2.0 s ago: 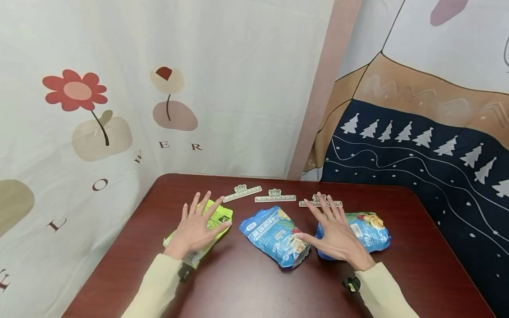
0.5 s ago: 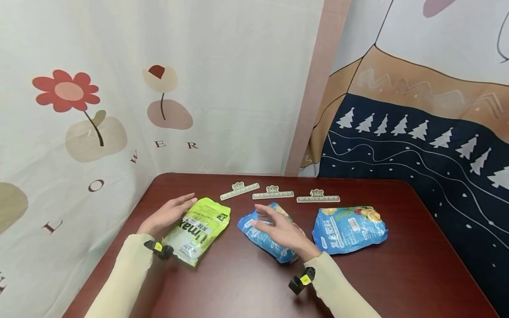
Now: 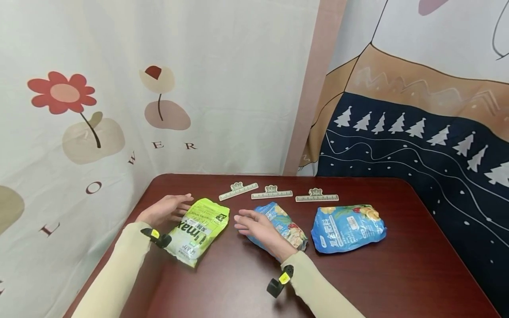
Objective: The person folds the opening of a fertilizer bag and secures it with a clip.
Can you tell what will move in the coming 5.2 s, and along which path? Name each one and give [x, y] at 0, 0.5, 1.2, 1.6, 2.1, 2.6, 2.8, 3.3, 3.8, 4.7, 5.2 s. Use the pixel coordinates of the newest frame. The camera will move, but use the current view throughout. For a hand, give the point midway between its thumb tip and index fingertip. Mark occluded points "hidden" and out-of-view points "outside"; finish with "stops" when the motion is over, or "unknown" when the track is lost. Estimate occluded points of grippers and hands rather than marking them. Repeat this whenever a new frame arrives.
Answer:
lime green fertilizer bag: [196, 231] [196, 231] [195, 231] [195, 232] [195, 232] [197, 229] [196, 227] [198, 218] stops
left hand: [185, 199] [186, 206] [185, 209] [185, 209] [185, 207] [183, 203] [180, 202] [176, 201] [166, 207] [167, 212] [167, 212]
right hand: [229, 215] [220, 223] [216, 224] [215, 225] [213, 224] [215, 219] [215, 217] [216, 212] [213, 211] [214, 213] [213, 205]

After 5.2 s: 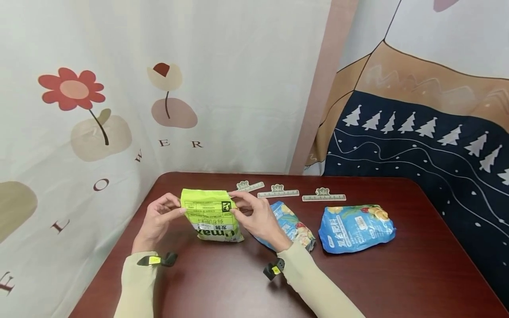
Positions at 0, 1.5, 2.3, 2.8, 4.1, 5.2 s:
lime green fertilizer bag: [211, 215] [214, 225] [216, 226] [215, 228] stops
left hand: [174, 210] [183, 214] [198, 213] [205, 214] [198, 220] [194, 220]
right hand: [222, 204] [220, 214] [216, 214] [208, 212] [210, 219] [212, 220]

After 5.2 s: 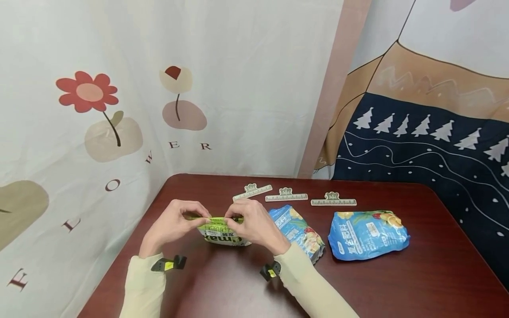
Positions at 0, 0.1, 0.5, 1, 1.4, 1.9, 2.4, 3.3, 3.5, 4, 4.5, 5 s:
left hand: [202, 222] [202, 221] [200, 221] [198, 221] [194, 220] [193, 218] [190, 215] stops
right hand: [219, 222] [219, 222] [221, 222] [221, 222] [226, 221] [227, 220] [230, 218] [235, 219] [235, 218] [241, 204] [243, 196] [242, 193]

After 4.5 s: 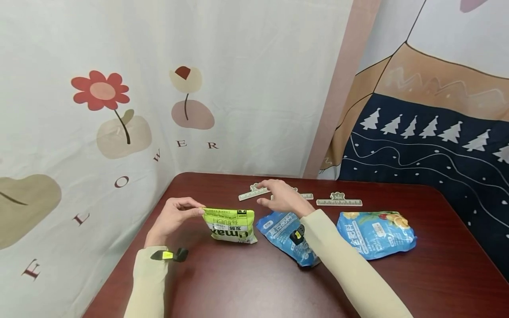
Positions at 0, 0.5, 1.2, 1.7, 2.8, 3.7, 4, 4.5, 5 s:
white piano-key clip: [256, 192] [256, 192] [255, 192] [252, 193] [250, 189] [246, 190] stops
right hand: [250, 195] [248, 191] [245, 189] [247, 189] [242, 184] stops

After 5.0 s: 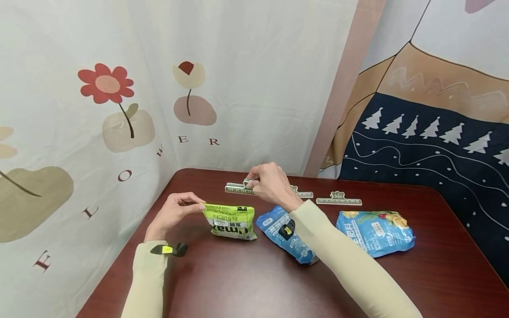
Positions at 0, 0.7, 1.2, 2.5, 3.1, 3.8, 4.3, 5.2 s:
white piano-key clip: [246, 187] [233, 189] [226, 194] [220, 203] [216, 203] [219, 201] [224, 202] [228, 203]
right hand: [241, 183] [232, 189] [223, 195] [215, 203] [212, 204] [212, 205] [234, 208] [241, 212]

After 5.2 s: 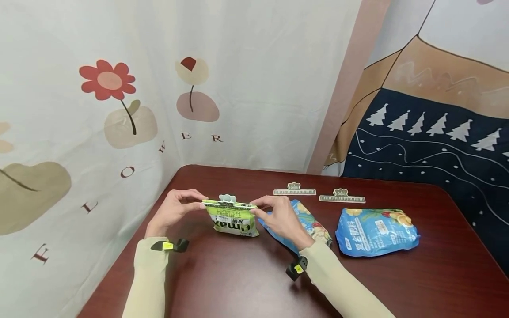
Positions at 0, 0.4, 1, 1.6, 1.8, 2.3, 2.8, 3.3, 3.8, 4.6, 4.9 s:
white piano-key clip: [228, 202] [233, 200] [231, 196] [234, 196] [236, 197] [239, 199] [245, 200] stops
left hand: [199, 203] [200, 201] [198, 197] [204, 198] [207, 199] [209, 200] [213, 189] [237, 191] [259, 218] [266, 232] [263, 229]
right hand: [243, 209] [242, 206] [238, 202] [241, 202] [243, 203] [244, 204] [254, 197] [274, 194] [288, 196] [292, 203] [291, 204]

